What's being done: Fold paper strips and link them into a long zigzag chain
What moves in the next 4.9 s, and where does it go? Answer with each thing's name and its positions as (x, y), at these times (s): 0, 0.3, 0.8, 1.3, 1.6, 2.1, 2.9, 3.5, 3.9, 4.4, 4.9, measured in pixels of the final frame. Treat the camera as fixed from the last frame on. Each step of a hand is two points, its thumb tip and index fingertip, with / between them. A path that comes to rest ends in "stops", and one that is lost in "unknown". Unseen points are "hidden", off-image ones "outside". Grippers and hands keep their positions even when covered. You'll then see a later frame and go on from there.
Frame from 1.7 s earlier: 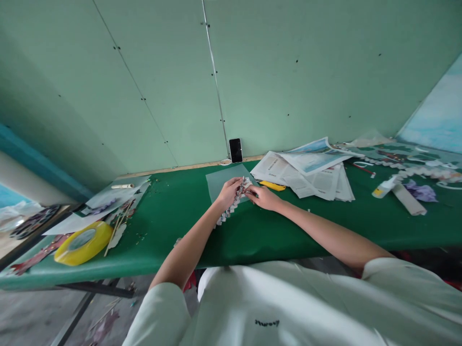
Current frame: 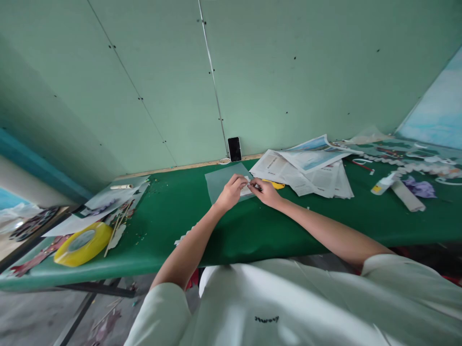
zigzag folded paper chain: (245, 185) (245, 185) (245, 186) (246, 186) (243, 188) (228, 206) (191, 228) (190, 226) (226, 206) stops
left hand: (246, 185)/(249, 185) (246, 185)/(249, 185) (249, 187)/(251, 185) (247, 187)/(250, 187) (243, 183)/(245, 185) (243, 185)/(243, 186) (248, 186)/(245, 189) (244, 187)/(243, 191) (239, 183)/(238, 188) stops
right hand: (249, 187)/(250, 189) (249, 187)/(251, 190) (250, 186)/(252, 189) (250, 186)/(251, 190) (248, 188)/(249, 192) (248, 191)/(250, 194) (247, 191)/(252, 196) (246, 192)/(251, 196) (249, 187)/(247, 185) (247, 188)/(243, 189) (247, 190)/(240, 188)

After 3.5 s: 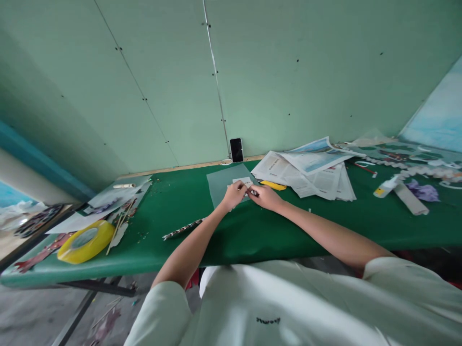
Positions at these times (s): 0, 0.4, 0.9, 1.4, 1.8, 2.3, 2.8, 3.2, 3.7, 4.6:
zigzag folded paper chain: (192, 226) (228, 206) (228, 207) (228, 207) (228, 207) (228, 207) (227, 211) (227, 210) (227, 209) (243, 187)
left hand: (245, 187)/(244, 192) (241, 184)/(240, 189) (241, 184)/(241, 189) (243, 183)/(243, 188) (244, 182)/(244, 186) (244, 181)/(243, 186) (246, 188)/(244, 186) (247, 185)/(245, 182) stops
right hand: (247, 193)/(252, 197) (251, 187)/(249, 185) (248, 189)/(245, 189) (249, 191)/(242, 189) (249, 194)/(241, 192) (249, 195)/(241, 194) (249, 193)/(242, 192) (250, 191)/(243, 188) (249, 186)/(250, 184) (249, 185)/(251, 187)

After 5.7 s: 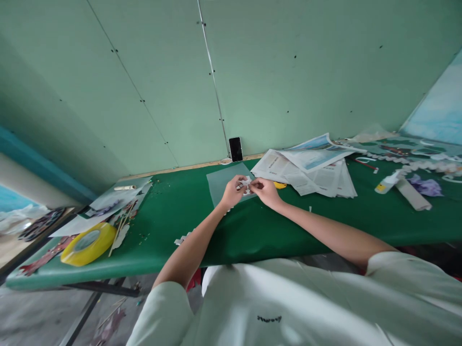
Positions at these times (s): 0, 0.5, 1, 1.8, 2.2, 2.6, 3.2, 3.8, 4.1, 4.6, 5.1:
zigzag folded paper chain: (245, 185) (245, 186) (245, 184) (246, 183) (247, 181) (248, 180) stops

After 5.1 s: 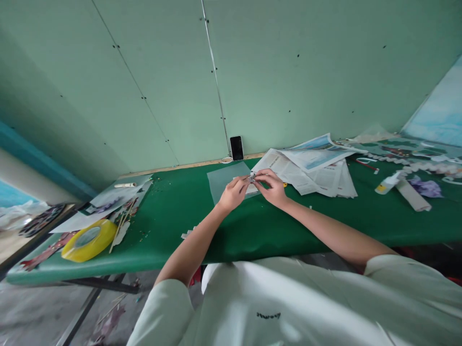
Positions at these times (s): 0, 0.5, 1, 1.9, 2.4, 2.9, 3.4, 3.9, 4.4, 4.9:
zigzag folded paper chain: (250, 177) (250, 180) (250, 180) (250, 181) (248, 184) (247, 186) (194, 229) stops
right hand: (255, 183)/(254, 181) (257, 174)/(254, 178) (253, 179)/(252, 178) (253, 182)/(253, 180) (252, 183)/(252, 183) stops

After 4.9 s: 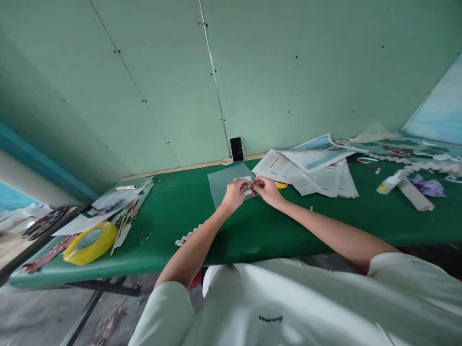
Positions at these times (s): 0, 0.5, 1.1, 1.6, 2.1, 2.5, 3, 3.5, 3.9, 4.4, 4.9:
zigzag folded paper chain: (193, 232) (191, 233) (236, 207) (236, 206) (237, 205) (238, 204) (238, 203) (238, 203) (238, 203) (238, 203) (240, 199)
right hand: (250, 185)/(252, 185) (249, 186)/(251, 187) (248, 189)/(250, 190) (247, 191)/(252, 192) (247, 191)/(252, 190) (248, 191)/(252, 191) (248, 191)/(251, 193) (248, 192)/(251, 193) (247, 193)/(251, 194) (248, 193)/(251, 194) (247, 189)/(251, 190)

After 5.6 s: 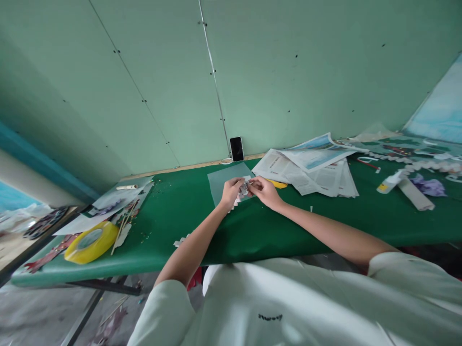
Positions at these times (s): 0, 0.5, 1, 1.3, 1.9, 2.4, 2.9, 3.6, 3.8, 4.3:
zigzag folded paper chain: (237, 201) (235, 203) (235, 204) (234, 205) (234, 206) (234, 206) (234, 208) (231, 211) stops

